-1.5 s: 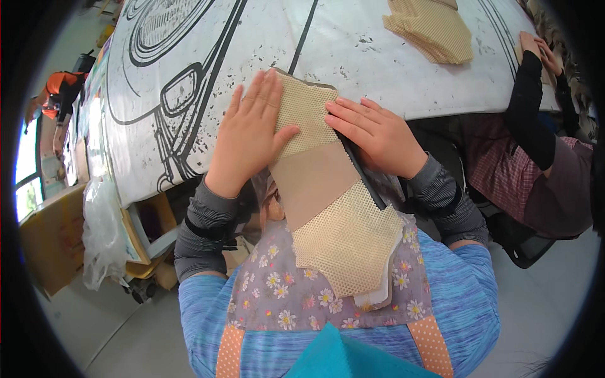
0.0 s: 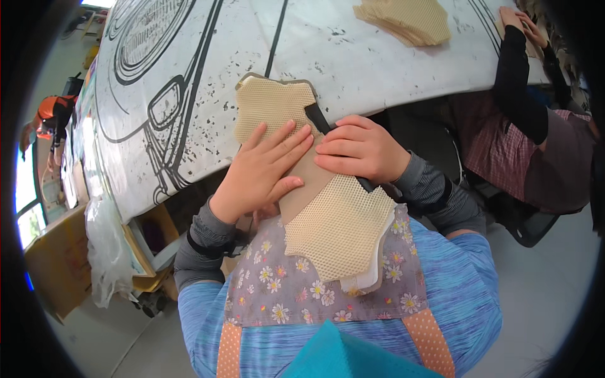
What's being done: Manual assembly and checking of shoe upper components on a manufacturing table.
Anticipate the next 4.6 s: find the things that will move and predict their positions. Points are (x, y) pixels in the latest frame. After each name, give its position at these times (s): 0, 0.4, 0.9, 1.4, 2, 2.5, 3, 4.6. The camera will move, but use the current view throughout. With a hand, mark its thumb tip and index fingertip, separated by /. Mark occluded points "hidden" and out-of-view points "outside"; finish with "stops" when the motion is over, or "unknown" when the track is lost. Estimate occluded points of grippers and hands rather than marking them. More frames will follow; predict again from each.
beige mesh shoe upper with padding and black trim: (310, 175) (279, 141) (302, 62) (179, 208) (229, 270) (209, 291) stops
left hand: (304, 185)/(309, 139) (278, 196)/(277, 155) (270, 138)/(249, 113) (197, 225)/(187, 208) (258, 264)/(249, 261) (187, 262)/(187, 260) (187, 234)/(177, 234) (186, 200)/(185, 198)
right hand: (337, 163)/(322, 159) (320, 133)/(301, 125) (317, 100)/(310, 88) (260, 154)/(226, 153) (279, 136)/(248, 123) (225, 33)/(227, 28) outside outside

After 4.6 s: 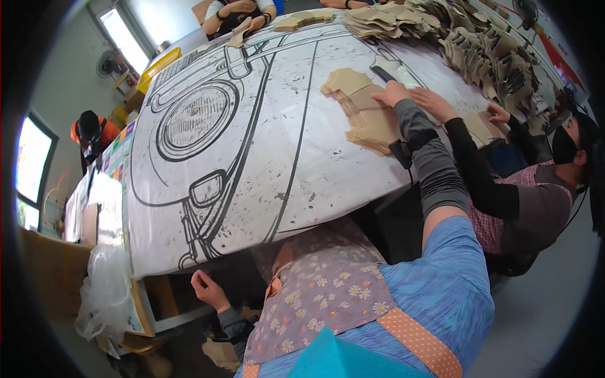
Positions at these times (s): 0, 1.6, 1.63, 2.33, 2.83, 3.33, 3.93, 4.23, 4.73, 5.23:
white padded shoe piece with black trim: (395, 77) (487, 148) (487, 148) hidden hidden hidden hidden hidden hidden hidden
beige mesh panel with brown band: (369, 98) (298, 170) (299, 170) (305, 167) (311, 165) (313, 164) (315, 165) (321, 150) (341, 126) hidden
left hand: (198, 257)/(197, 256) (210, 241)/(213, 257) (212, 237)/(215, 255) (284, 140)/(282, 128) (294, 141)/(296, 133) (295, 141)/(293, 139) (295, 141)/(294, 137) (300, 130)/(299, 127) (313, 113)/(308, 107) (312, 91)/(308, 84)
right hand: (392, 101)/(403, 101) (299, 160)/(302, 146) (301, 159)/(303, 145) (307, 154)/(306, 145) (308, 142)/(308, 140) (309, 140)/(309, 140) (312, 140)/(311, 140) (319, 127)/(320, 126) (327, 110)/(332, 108) (347, 78)/(344, 82)

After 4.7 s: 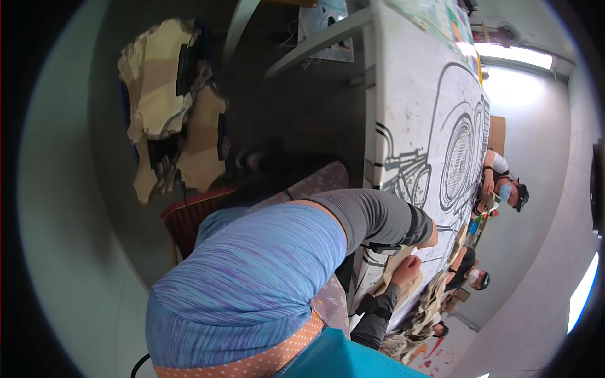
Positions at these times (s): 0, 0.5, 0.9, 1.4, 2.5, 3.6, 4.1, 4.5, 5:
beige mesh panel with brown band: (397, 263) hidden hidden hidden (384, 216) (388, 235) (390, 244) (382, 247) (382, 247)
left hand: (414, 246)/(418, 241) (430, 251)/(434, 246) (437, 267)/(442, 260) (451, 255)/(446, 259) (410, 215)/(411, 210) (404, 215)/(403, 209) (407, 223)/(411, 220) (396, 226)/(400, 222) (397, 226)/(401, 225)
right hand: (411, 254)/(410, 255) (425, 268)/(421, 261) (434, 258)/(433, 252) (420, 229)/(426, 222) (375, 290)/(378, 290) (370, 279)/(381, 278) (367, 283)/(374, 280) stops

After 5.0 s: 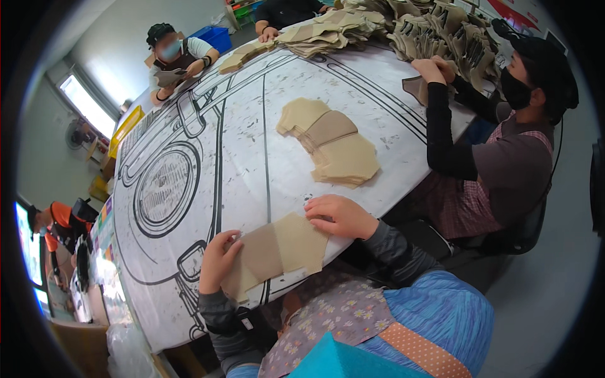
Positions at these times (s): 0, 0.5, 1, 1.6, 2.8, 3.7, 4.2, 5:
beige mesh panel with brown band: (263, 251) (259, 246) (269, 252) (272, 250) (263, 223) (265, 224) (265, 224) (271, 214)
left hand: (238, 243)/(236, 232) (233, 237)/(231, 228) (243, 242)/(240, 231) (246, 241)/(244, 231) (232, 226)/(230, 215) (239, 231)/(237, 219) (239, 231)/(237, 220) (243, 221)/(240, 210)
right hand: (314, 224)/(309, 216) (316, 220)/(313, 213) (319, 217)/(314, 210) (320, 216)/(315, 209) (260, 222)/(247, 205) (260, 222)/(247, 206) (260, 222)/(246, 206) (267, 209)/(251, 196)

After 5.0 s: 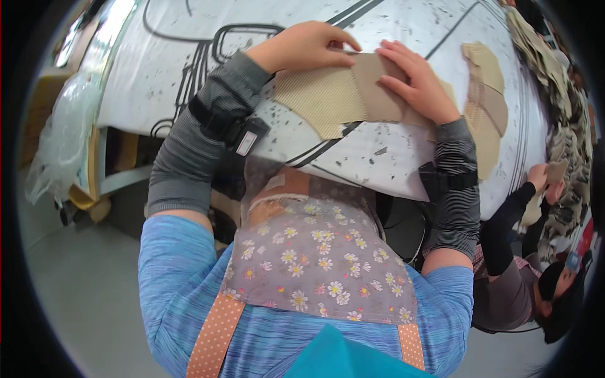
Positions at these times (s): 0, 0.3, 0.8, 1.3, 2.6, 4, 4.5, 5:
beige mesh panel with brown band: (380, 87) (380, 86) (378, 86) (379, 87) (358, 81) (379, 90) (379, 87) (377, 86)
left hand: (351, 61)/(356, 48) (352, 63)/(356, 47) (351, 63)/(354, 50) (351, 63)/(355, 49) (331, 57)/(336, 48) (352, 69)/(354, 57) (352, 67)/(354, 54) (348, 67)/(352, 53)
right hand: (382, 79)/(380, 51) (383, 78)/(379, 50) (382, 77)/(378, 49) (382, 79)/(378, 50) (361, 77)/(361, 47) unknown

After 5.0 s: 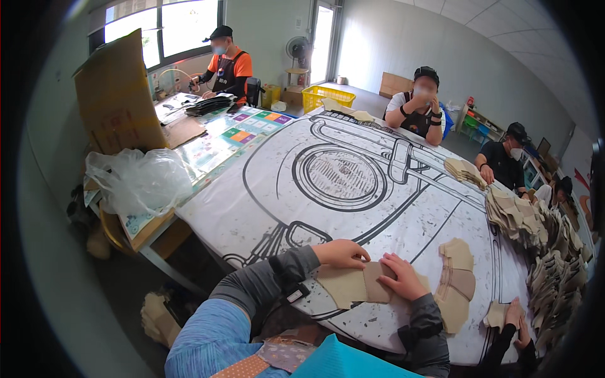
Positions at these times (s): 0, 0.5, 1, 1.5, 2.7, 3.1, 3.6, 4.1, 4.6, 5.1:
beige mesh panel with brown band: (378, 282) (374, 281) (369, 280) (367, 278) (365, 278) (365, 278) (362, 275) (363, 276) (363, 278) (372, 282)
left hand: (362, 268)/(366, 259) (357, 265)/(362, 258) (355, 264)/(358, 257) (351, 261)/(356, 255) (351, 260)/(356, 254) (352, 259)/(353, 255) (352, 248)/(348, 247) (353, 244)/(348, 244) (350, 254)/(354, 249) (353, 226)/(354, 221)

